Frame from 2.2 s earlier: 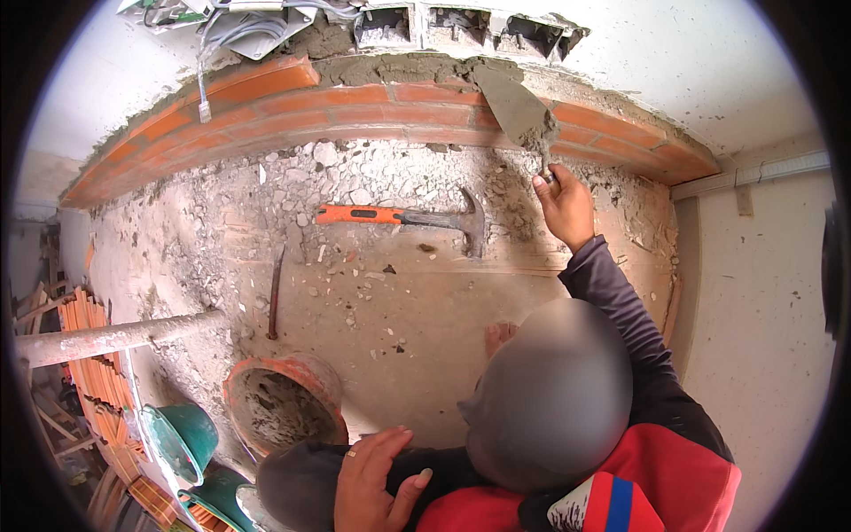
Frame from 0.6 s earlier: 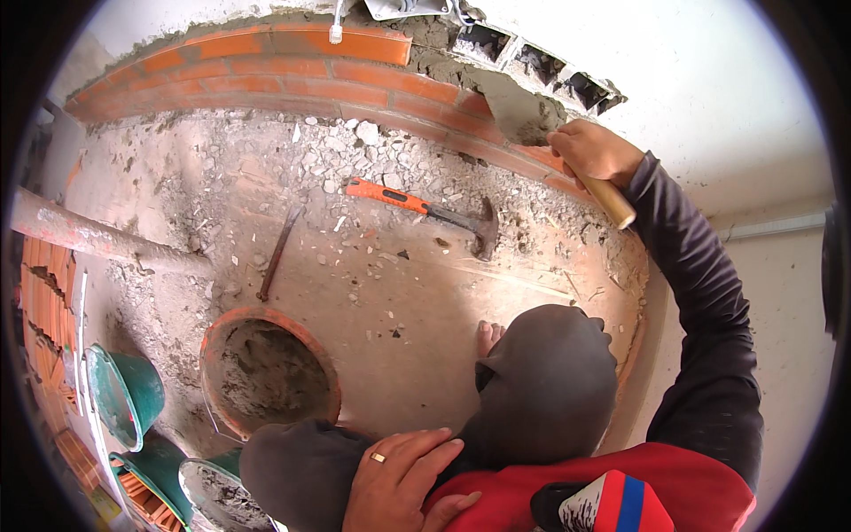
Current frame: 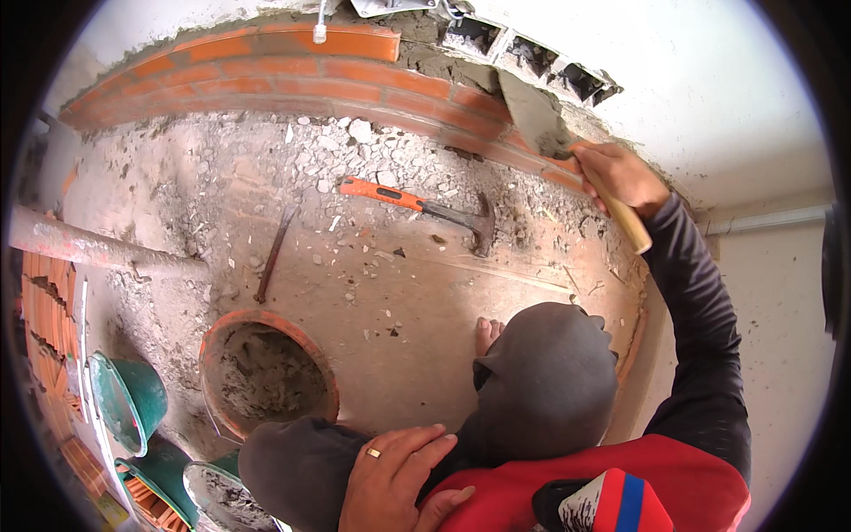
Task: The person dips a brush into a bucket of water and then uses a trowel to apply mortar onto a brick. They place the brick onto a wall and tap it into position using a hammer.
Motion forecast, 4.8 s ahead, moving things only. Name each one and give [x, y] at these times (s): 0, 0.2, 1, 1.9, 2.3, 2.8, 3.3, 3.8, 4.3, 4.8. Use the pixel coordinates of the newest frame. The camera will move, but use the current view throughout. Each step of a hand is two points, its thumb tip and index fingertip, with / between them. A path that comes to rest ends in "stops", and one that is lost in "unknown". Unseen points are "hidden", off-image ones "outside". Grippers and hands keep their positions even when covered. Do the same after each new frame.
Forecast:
steel trowel with wooden handle: [545, 130] [543, 133] [444, 119] [427, 121] [460, 133] [476, 75] [470, 75] [482, 79] [488, 80] [506, 87]
left hand: [476, 493]/[450, 443] [471, 488]/[451, 436] [447, 467]/[427, 421] [450, 468]/[430, 423] [461, 482]/[438, 435] [492, 530]/[486, 474] outside/[476, 477] outside/[478, 478] outside/[481, 479] unknown
right hand: [578, 151]/[580, 178] [571, 156]/[576, 178] [424, 155]/[413, 164] [423, 166]/[431, 172] [492, 170]/[501, 175] [513, 84]/[531, 87] [509, 80]/[519, 85] [533, 94]/[539, 96] [529, 90]/[546, 94] [554, 97]/[561, 99]

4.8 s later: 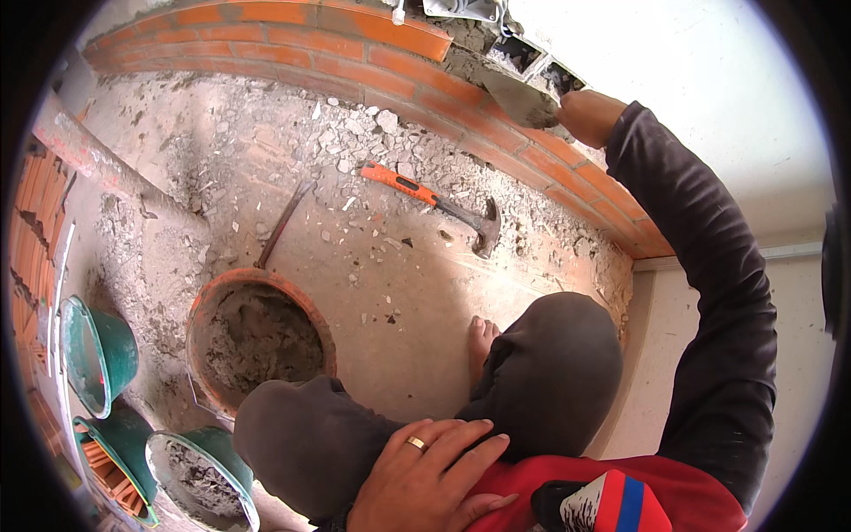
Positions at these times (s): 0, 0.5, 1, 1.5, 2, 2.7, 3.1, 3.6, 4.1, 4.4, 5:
steel trowel with wooden handle: [531, 105] [543, 118] [557, 127] [580, 152] [588, 160] [596, 170] [585, 177] [563, 171] [554, 190] [483, 127] [449, 119]
right hand: [571, 121]/[577, 123] [585, 135]/[585, 139] [595, 146]/[599, 150] [615, 171]/[615, 179] [619, 181]/[624, 185] [629, 190]/[631, 198] [607, 213]/[607, 215] [568, 220]/[576, 217] [552, 234]/[556, 232] [490, 176]/[499, 173] [450, 168]/[458, 166]

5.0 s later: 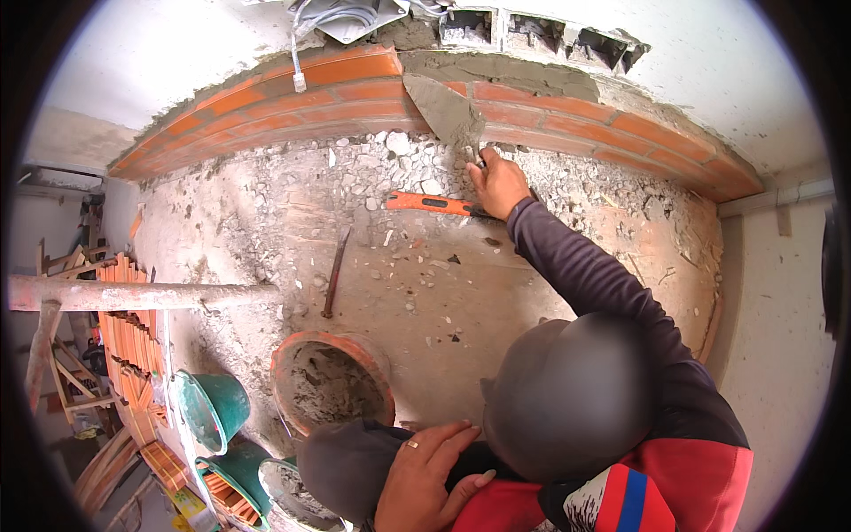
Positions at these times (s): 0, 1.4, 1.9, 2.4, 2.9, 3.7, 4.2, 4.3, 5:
steel trowel with wooden handle: [451, 118] [563, 150] [569, 136] [447, 282] [427, 323] [440, 323] [440, 228] [420, 228] [260, 285]
left hand: [485, 477]/[469, 432] [489, 472]/[478, 427] [497, 464]/[483, 419] [516, 485]/[501, 438] outside/[486, 496] [271, 435]/[270, 424] [216, 396]/[234, 388] [209, 396]/[228, 388] [332, 508]/[328, 481]
right hand: [471, 170]/[482, 163] [587, 199]/[594, 198] [589, 181]/[594, 184] [499, 294]/[483, 274] [477, 304]/[456, 304] [487, 311]/[513, 295] [499, 250]/[524, 258] [492, 252]/[521, 261] [324, 307]/[347, 288]

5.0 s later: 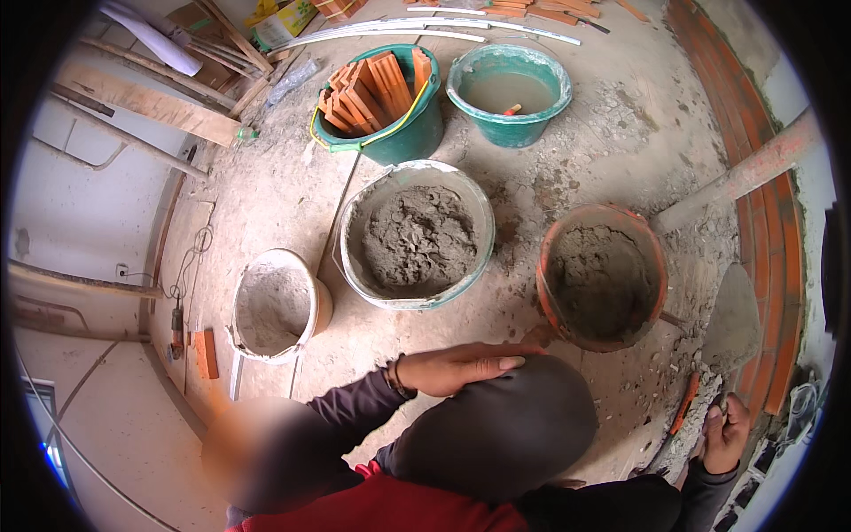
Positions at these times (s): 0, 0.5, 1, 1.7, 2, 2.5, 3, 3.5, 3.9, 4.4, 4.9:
steel trowel with wooden handle: [731, 330] [711, 328] [719, 347] [725, 294] [699, 261] [687, 225] [502, 206] [448, 197] [447, 217] [460, 235] [452, 199]
ribbed orange brick tile: [420, 70] [420, 70] [419, 71] [311, 66] [284, 105] [357, 187] [340, 332] [336, 358] [340, 354] [336, 347] [334, 332]
left hand: [517, 371]/[537, 351] [383, 82]/[373, 67] [433, 78]/[412, 55] [277, 70]/[276, 53] [244, 132]/[261, 124] [322, 201]/[348, 176] [321, 288]/[341, 277] [308, 336]/[346, 322] [310, 337]/[348, 322] [305, 334]/[346, 317] [307, 325]/[342, 305]
right hand: [714, 406]/[713, 418] [699, 397]/[698, 413] [704, 408]/[701, 427] [714, 367]/[713, 383] [697, 334]/[703, 349] [687, 300]/[688, 314] [563, 242]/[572, 228] [483, 202]/[493, 199] [474, 212]/[485, 209] [491, 206]/[490, 199] [475, 183]/[481, 179]

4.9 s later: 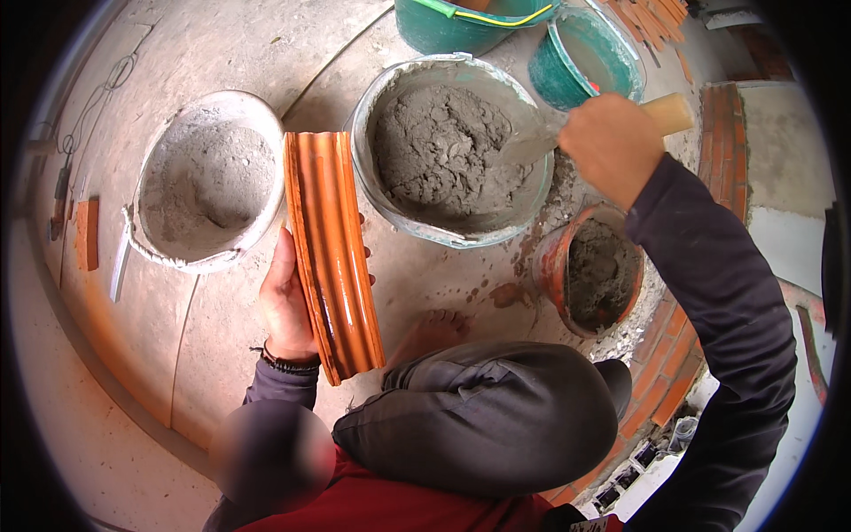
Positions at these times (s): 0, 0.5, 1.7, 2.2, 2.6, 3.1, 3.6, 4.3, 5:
steel trowel with wooden handle: [536, 140] [516, 179] [549, 162] [622, 230] [609, 203] [643, 181] [619, 152] [532, 128] [523, 162]
ribbed orange brick tile: [330, 255] [328, 255] [527, 230] [485, 160] [493, 182] [480, 196] [398, 208] [340, 236] [345, 232]
left hand: [272, 232]/[332, 207] [268, 232]/[333, 203] [498, 131]/[564, 152] [424, 83]/[492, 104] [455, 129]/[502, 127] [439, 142]/[486, 147] [332, 168]/[397, 153] [284, 210]/[340, 193] [286, 205]/[345, 191]
right hand: [581, 146]/[581, 143] [582, 173]/[584, 170] [517, 240]/[535, 234] [575, 268]/[579, 258] [670, 298]/[672, 297] [705, 274]/[705, 270] [672, 231]/[679, 220] [574, 161]/[571, 164] [566, 180]/[569, 187]

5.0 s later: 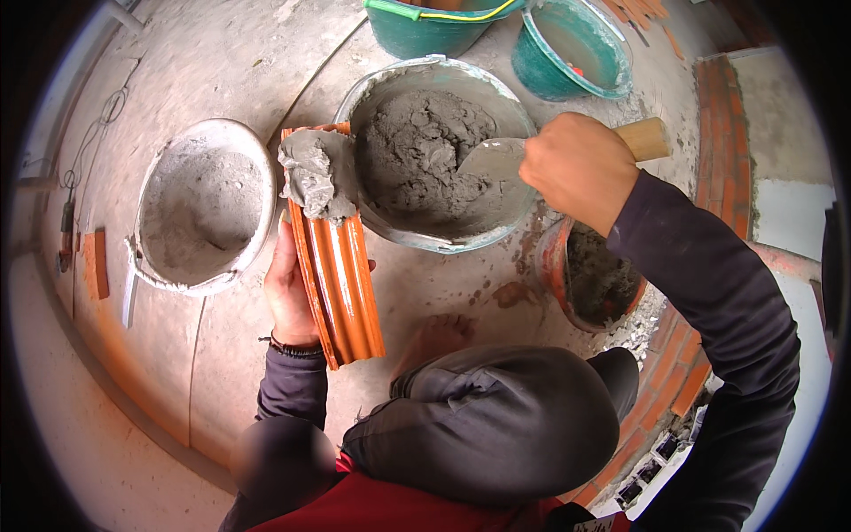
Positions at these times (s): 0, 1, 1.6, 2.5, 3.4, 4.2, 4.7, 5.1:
steel trowel with wooden handle: [503, 158] [501, 174] [515, 163] [563, 203] [534, 200] [536, 193] [506, 119] [491, 145]
ribbed orange brick tile: [330, 247] [333, 224] [468, 181] [465, 181] [428, 206] [363, 194] [323, 235] [344, 233]
left hand: [271, 227]/[326, 207] [270, 204]/[326, 176] [386, 113]/[461, 104] [388, 103]/[464, 93] [367, 146]/[426, 141] [299, 148]/[351, 126] [275, 214]/[306, 181] [295, 216]/[324, 185]
right hand: [549, 171]/[554, 178] [587, 202]/[586, 186] [536, 257]/[543, 231] [547, 271]/[552, 259] [640, 239]/[651, 249] [609, 240]/[618, 247] [555, 132]/[556, 133] [537, 151]/[539, 153]

